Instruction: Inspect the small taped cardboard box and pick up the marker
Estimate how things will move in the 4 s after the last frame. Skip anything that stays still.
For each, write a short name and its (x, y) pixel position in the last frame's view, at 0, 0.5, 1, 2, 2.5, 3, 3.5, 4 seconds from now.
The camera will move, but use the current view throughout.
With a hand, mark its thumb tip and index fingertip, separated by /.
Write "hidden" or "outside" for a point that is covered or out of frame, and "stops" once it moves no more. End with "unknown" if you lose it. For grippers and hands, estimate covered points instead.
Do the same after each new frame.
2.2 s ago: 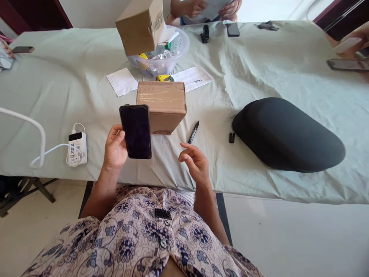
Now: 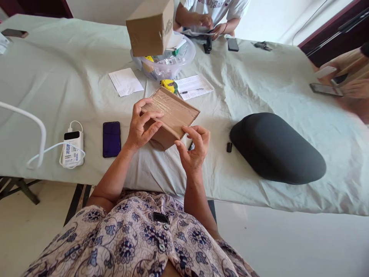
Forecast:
small taped cardboard box: (169, 117) (169, 116) (166, 115) (166, 116) (172, 124) (177, 132) (170, 133) (168, 134)
left hand: (161, 126)/(161, 117) (160, 121)/(162, 117) (150, 118)/(152, 103) (158, 129)/(154, 104) (160, 142)/(158, 112) (160, 146)/(157, 119) (170, 123)/(159, 112) (162, 119)/(154, 116)
right hand: (175, 142)/(180, 128) (179, 142)/(183, 118) (184, 127)/(185, 117) (181, 134)/(177, 127) (190, 132)/(194, 117) (204, 126)/(199, 121) (183, 122)/(189, 122) (185, 122)/(184, 124)

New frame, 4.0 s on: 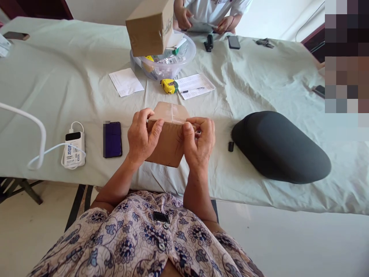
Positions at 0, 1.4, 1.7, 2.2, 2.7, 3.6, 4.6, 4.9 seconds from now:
small taped cardboard box: (168, 134) (169, 117) (166, 117) (163, 127) (163, 127) (163, 119) (158, 117) (167, 114)
left hand: (162, 119)/(155, 116) (167, 145)/(151, 114) (160, 144)/(148, 119) (145, 154)/(138, 128) (145, 152)/(140, 130) (150, 129)/(148, 113) (157, 130)/(151, 118) (151, 131)/(142, 117)
right hand: (186, 122)/(185, 124) (164, 139)/(159, 135) (157, 136)/(168, 123) (200, 125)/(194, 128) (200, 125)/(194, 132) (184, 131)/(186, 142) (178, 144)/(177, 145) (192, 139)/(192, 140)

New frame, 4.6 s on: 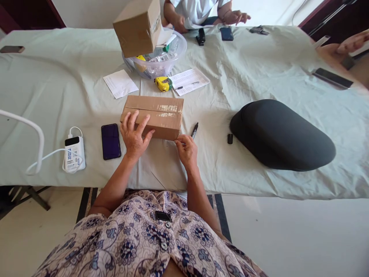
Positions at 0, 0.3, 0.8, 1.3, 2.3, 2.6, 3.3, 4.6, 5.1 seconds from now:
small taped cardboard box: (153, 116) (161, 112) (168, 117) (167, 114) (159, 111) (160, 111) (161, 117) (168, 129) (163, 124)
left hand: (153, 129)/(147, 117) (146, 130)/(137, 117) (154, 137)/(146, 127) (158, 122)/(142, 107) (172, 137)/(156, 111) (169, 138)/(155, 114) (155, 148)/(152, 127) (162, 149)/(148, 120) (157, 137)/(145, 123)
right hand: (176, 141)/(175, 142) (187, 134)/(188, 136) (186, 128)/(188, 128) (184, 128)/(187, 127) (173, 133)/(169, 130) (167, 135)/(165, 131) (189, 126)/(184, 125) (189, 128)/(187, 129) (164, 136)/(174, 136)

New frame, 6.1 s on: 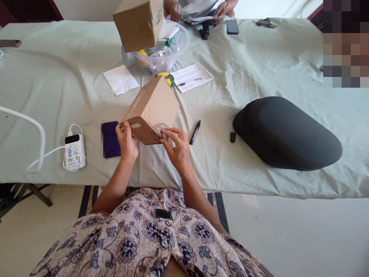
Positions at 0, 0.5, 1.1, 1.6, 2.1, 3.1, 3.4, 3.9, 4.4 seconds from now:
small taped cardboard box: (151, 112) (160, 110) (162, 111) (164, 119) (161, 117) (166, 105) (169, 106) (174, 108) (170, 111)
left hand: (125, 123)/(125, 123) (162, 139)/(133, 115) (160, 139)/(141, 119) (151, 147)/(136, 124) (139, 144)/(124, 121) (141, 132)/(132, 123) (147, 132)/(134, 123) (157, 141)/(141, 121) (157, 146)/(143, 126)
right hand: (162, 138)/(161, 132) (156, 143)/(154, 140) (153, 137)/(165, 120) (184, 120)/(193, 112) (197, 120)/(190, 119) (165, 142)/(171, 122) (160, 143)/(171, 124) (174, 133)/(199, 117) (170, 117)/(199, 89)

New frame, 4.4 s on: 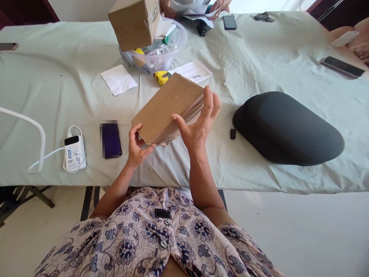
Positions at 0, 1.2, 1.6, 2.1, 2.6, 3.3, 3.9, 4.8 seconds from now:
small taped cardboard box: (169, 109) (165, 123) (167, 121) (164, 119) (163, 119) (168, 114) stops
black marker: (194, 128) (194, 128) (194, 128) (194, 128) (194, 128) (194, 128) (194, 128) (191, 139)
left hand: (157, 145)/(142, 126) (144, 129)/(136, 120) (141, 123)/(141, 118) (137, 120)/(140, 110) (136, 119)/(140, 109) (143, 120)/(150, 114) (148, 127)/(153, 116) (147, 127)/(153, 115)
right hand: (169, 115)/(197, 86) (196, 112)/(196, 112) (190, 115)/(193, 122) (188, 113)/(190, 108) (188, 111)/(190, 107) (197, 113)/(194, 109) unknown

